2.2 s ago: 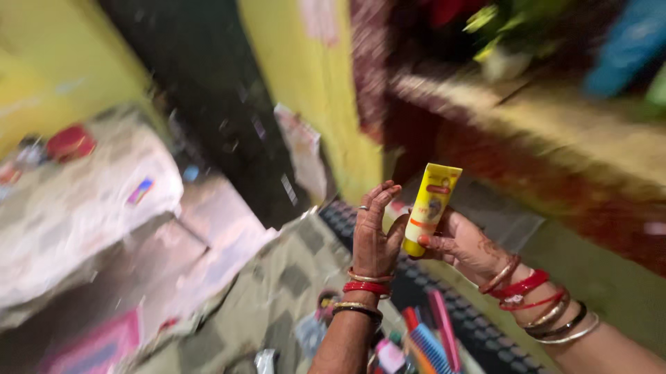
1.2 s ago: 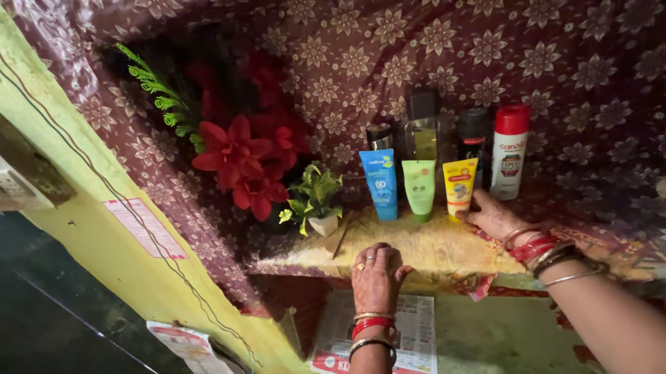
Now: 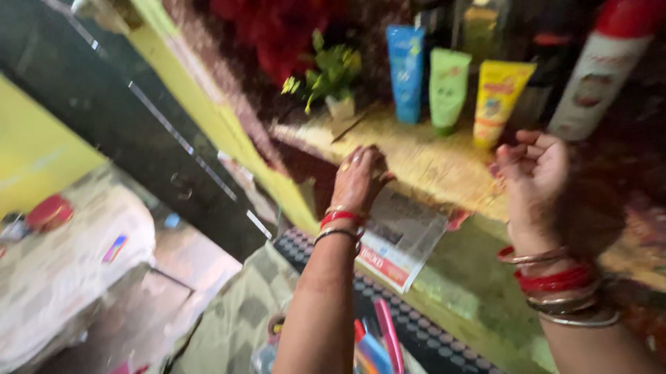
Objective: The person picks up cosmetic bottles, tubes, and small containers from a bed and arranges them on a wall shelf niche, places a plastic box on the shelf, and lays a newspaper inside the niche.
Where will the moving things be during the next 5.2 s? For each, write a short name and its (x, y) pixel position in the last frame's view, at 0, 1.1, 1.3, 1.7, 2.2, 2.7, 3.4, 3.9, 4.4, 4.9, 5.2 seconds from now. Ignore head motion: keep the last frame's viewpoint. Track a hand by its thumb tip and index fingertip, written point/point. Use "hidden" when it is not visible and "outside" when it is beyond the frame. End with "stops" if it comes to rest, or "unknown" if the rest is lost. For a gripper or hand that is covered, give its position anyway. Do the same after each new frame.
round green jar: hidden (294, 369) (294, 369) (294, 369) (294, 369) (300, 364) (287, 358) (333, 275) (564, 156) (559, 157) (550, 150)
left hand: (393, 177)/(379, 155) outside outside outside outside outside outside/(291, 346) (326, 272)/(336, 259) (469, 211)/(458, 180) stops
right hand: (500, 147)/(520, 138) outside outside outside outside/(314, 367) (324, 371)/(320, 355) (318, 353)/(316, 343) (356, 264)/(356, 242) (597, 142)/(604, 136) (539, 178)/(570, 137) (526, 169)/(561, 140)

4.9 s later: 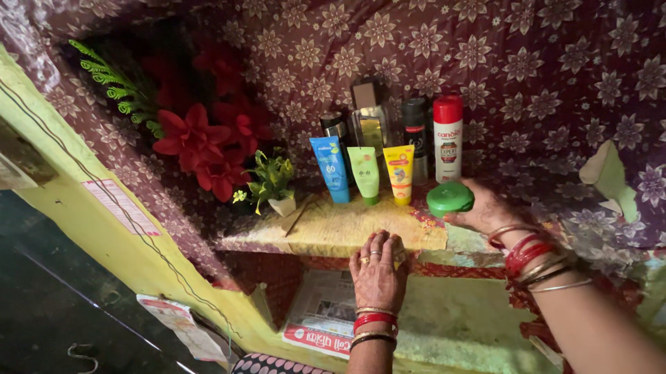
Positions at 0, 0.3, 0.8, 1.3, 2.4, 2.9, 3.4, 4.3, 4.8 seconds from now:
left hand: (411, 257)/(393, 235) (409, 261)/(393, 236) (409, 263)/(394, 237) (402, 262)/(392, 237) (400, 260)/(390, 240) (397, 258)/(387, 236) outside/(330, 345) outside outside
right hand: (444, 218)/(448, 186) (433, 215)/(444, 189) (434, 216)/(456, 187) (432, 213)/(449, 182) (430, 208)/(451, 167) (430, 207)/(443, 170) unknown

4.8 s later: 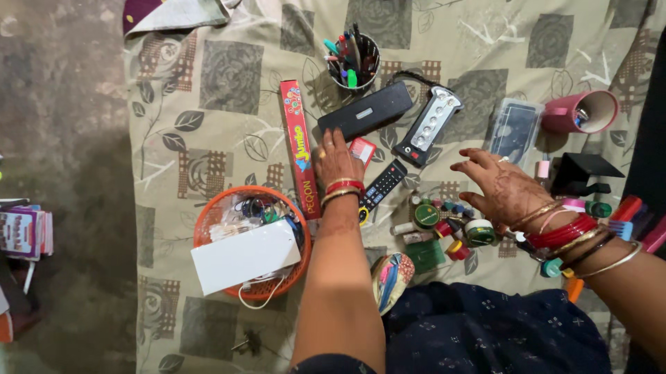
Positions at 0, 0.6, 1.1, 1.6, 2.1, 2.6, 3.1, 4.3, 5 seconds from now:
black rectangular speaker: (365, 112) (371, 116) (407, 115) outside hidden hidden hidden hidden hidden
left hand: (348, 157)/(336, 129) (340, 136)/(333, 112) (380, 148)/(367, 109) (588, 170)/(628, 104) unknown
right hand: (463, 197)/(456, 168) (456, 199)/(448, 172) (480, 199)/(475, 167) outside unknown

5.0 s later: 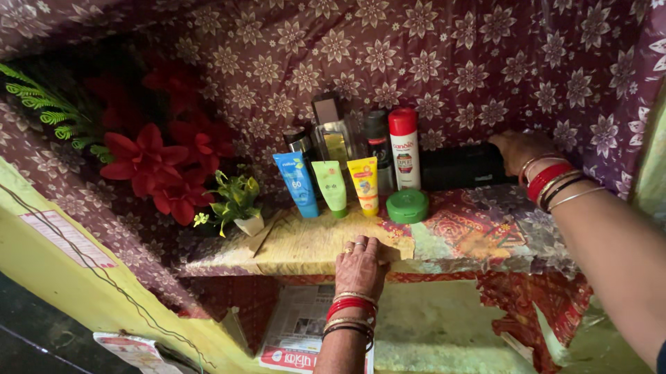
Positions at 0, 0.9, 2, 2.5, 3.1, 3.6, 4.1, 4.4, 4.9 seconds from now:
left hand: (388, 265)/(375, 243) (390, 253)/(376, 245) (387, 248)/(377, 240) (384, 246)/(378, 238) (394, 280)/(378, 252) outside outside outside outside
right hand: (502, 164)/(493, 148) (501, 165)/(490, 154) (474, 189)/(480, 152) (452, 202)/(452, 167) (403, 247)/(396, 223) outside/(304, 367) outside outside outside

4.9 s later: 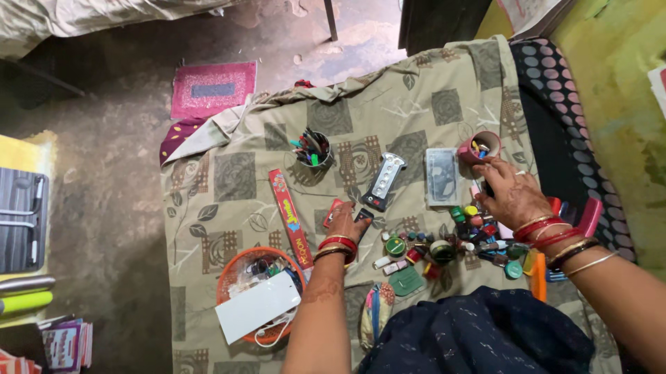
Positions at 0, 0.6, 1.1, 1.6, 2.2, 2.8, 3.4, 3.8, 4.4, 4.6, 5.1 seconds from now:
black remote control: (362, 219) (362, 219) (357, 237) (379, 218) (504, 184) outside hidden hidden hidden hidden hidden
left hand: (370, 222)/(352, 203) (391, 266)/(374, 248) (347, 259)/(330, 244) (369, 241)/(360, 230) (453, 216)/(457, 175) outside unknown
right hand: (476, 197)/(476, 169) (474, 233)/(470, 208) (449, 247)/(443, 226) (436, 242)/(431, 221) (534, 171)/(535, 159) outside unknown

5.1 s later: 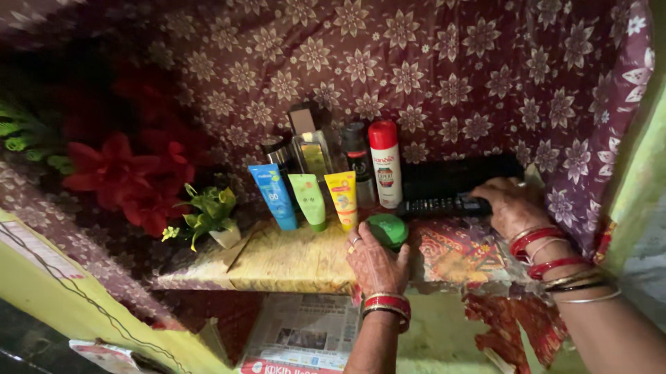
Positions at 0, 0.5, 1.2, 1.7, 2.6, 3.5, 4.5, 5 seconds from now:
round green jar: (386, 230) (386, 230) (260, 246) (262, 234) (262, 238) (262, 242) (262, 241) hidden
left hand: (407, 248)/(362, 222) (407, 244)/(363, 222) (286, 251)/(239, 246) (275, 246)/(247, 235) (283, 249)/(237, 238) (280, 255)/(239, 242) (291, 323)/(248, 296) outside
right hand: (494, 208)/(474, 199) (485, 211)/(476, 194) (389, 241)/(390, 230) (389, 243)/(390, 231) (388, 244)/(391, 232) (381, 245)/(384, 235) (368, 263)/(362, 256) outside

